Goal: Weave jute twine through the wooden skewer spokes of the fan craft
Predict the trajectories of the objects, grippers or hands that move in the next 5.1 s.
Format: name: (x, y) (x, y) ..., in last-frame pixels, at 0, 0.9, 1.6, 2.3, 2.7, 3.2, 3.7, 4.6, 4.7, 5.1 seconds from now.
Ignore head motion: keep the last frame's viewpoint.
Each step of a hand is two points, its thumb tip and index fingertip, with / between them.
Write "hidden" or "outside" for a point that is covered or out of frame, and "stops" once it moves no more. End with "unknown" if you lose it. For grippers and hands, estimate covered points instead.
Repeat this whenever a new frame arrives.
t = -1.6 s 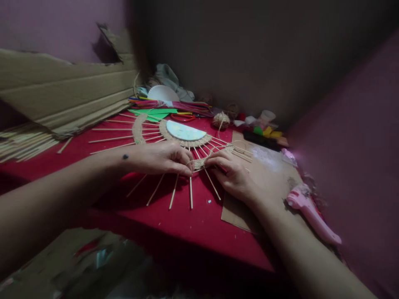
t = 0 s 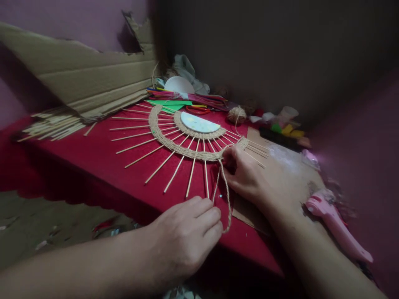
jute twine strand: (228, 199) (224, 200) (202, 168) (172, 145) (172, 151) (169, 161) (178, 182) (179, 188) (184, 193) (180, 194)
left hand: (215, 233)/(220, 233) (208, 238)/(217, 237) (188, 160)/(188, 167) (168, 139)/(164, 142) (164, 141)/(162, 144) (167, 162)/(167, 169) (164, 211)/(170, 223) (162, 220)/(174, 218) (162, 222)/(174, 223) (158, 221)/(168, 231)
right hand: (228, 167)/(225, 166) (228, 166)/(225, 163) (228, 167)/(225, 164) (226, 167)/(218, 163) (200, 161)/(192, 163) (192, 160)/(186, 163) (185, 165)/(185, 169) (185, 161)/(185, 165) stops

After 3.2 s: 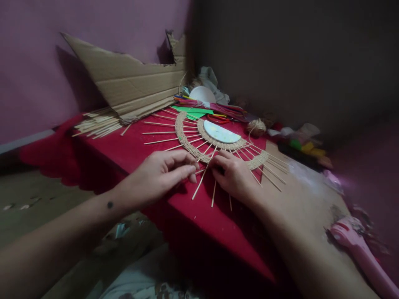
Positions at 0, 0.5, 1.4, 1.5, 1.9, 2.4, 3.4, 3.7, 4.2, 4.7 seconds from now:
jute twine strand: (201, 169) (208, 190) (207, 195) (210, 201) (211, 202) (179, 164) (185, 139) (181, 133) (163, 147) (163, 150)
left hand: (199, 169)/(197, 176) (197, 217)/(199, 229) (191, 224)/(201, 224) (191, 226)/(201, 229) (193, 226)/(199, 237) (167, 181)/(170, 183) (178, 132)/(178, 137) (175, 132)/(174, 136) (153, 152)/(152, 155) (149, 156)/(150, 159)
right hand: (215, 168)/(209, 170) (209, 172)/(207, 176) (208, 168)/(207, 172) (208, 168)/(206, 171) (209, 169)/(207, 170) (211, 170)/(206, 171) (203, 156)/(198, 158) (193, 154)/(185, 154) (191, 155)/(187, 157) (192, 154)/(189, 156)

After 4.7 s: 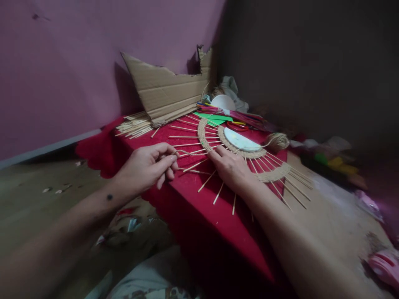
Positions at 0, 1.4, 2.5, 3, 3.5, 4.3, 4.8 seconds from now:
wooden skewer fan craft: (237, 158) (244, 161) (247, 162) (245, 161) (246, 162) (248, 160) (245, 159)
jute twine strand: (190, 154) (218, 149) (206, 149) (192, 165) (193, 163) (206, 138) (203, 129)
left hand: (179, 158)/(178, 160) (211, 145)/(213, 147) (196, 137)/(196, 142) (186, 160)/(182, 167) (182, 174)/(176, 183) (199, 134)/(196, 139) (195, 127)/(195, 134)
right hand: (214, 159)/(210, 160) (240, 177)/(238, 183) (232, 168)/(224, 169) (216, 166)/(215, 170) (219, 166)/(215, 167) (218, 162)/(217, 163) (218, 165)/(215, 161)

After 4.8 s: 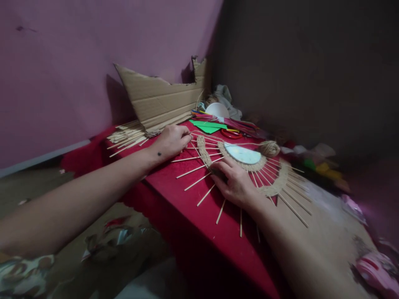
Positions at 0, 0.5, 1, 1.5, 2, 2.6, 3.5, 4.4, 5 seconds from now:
wooden skewer fan craft: (241, 169) (239, 169) (239, 170) (239, 171) (240, 171) (239, 169) (248, 176) (247, 180) (245, 179)
jute twine strand: (198, 138) (197, 138) (183, 151) (181, 153) (201, 137) (193, 138) (204, 140) (199, 137) (187, 141)
left hand: (191, 137)/(190, 143) (190, 139)/(190, 144) (171, 157)/(172, 160) (165, 158)/(166, 161) (193, 137)/(192, 139) (190, 129)/(191, 131) (192, 146)/(194, 149) (192, 141)/(192, 145) (177, 147)/(177, 150)
right hand: (214, 175)/(210, 171) (203, 160)/(198, 160) (198, 159)/(196, 160) (201, 157)/(197, 160) (205, 154)/(199, 157) (198, 158)/(192, 159) (208, 164)/(206, 170) (202, 158)/(195, 158) (200, 156)/(198, 159)

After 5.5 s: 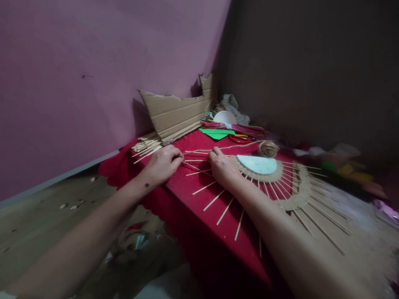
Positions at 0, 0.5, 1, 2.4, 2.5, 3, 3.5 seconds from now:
jute twine strand: (193, 152) (210, 142) (209, 145) (201, 144) (199, 141) (193, 145) (234, 147)
ball of jute twine: (268, 149) (268, 149) (268, 149) (268, 149) (265, 148) (257, 145) (261, 140)
left hand: (182, 157)/(183, 161) (204, 146)/(203, 148) (205, 143)/(205, 146) (198, 142)/(196, 143) (193, 144)/(192, 145) (186, 153)/(183, 155) (228, 147)/(226, 151)
right hand: (211, 158)/(209, 162) (215, 155)/(212, 157) (214, 156)/(212, 157) (210, 153)/(204, 154) (211, 153)/(204, 154) (211, 152)/(205, 154) (211, 155)/(207, 155)

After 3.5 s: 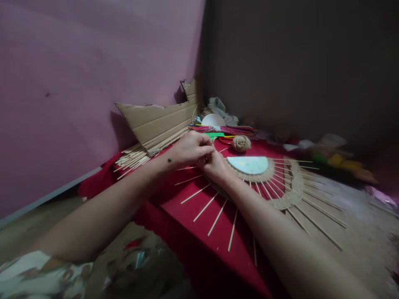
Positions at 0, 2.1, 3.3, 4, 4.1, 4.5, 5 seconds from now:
wooden skewer fan craft: (248, 184) (245, 182) (246, 181) (242, 181) (241, 182) (240, 184) (239, 184)
jute twine strand: (221, 150) hidden (217, 158) (211, 163) (210, 164) (204, 178) (181, 183)
left hand: (214, 151)/(213, 155) (203, 160)/(201, 162) (197, 162)/(203, 162) (197, 170)/(210, 160) (199, 168)/(209, 163) (201, 171)/(205, 167) (199, 171)/(205, 168)

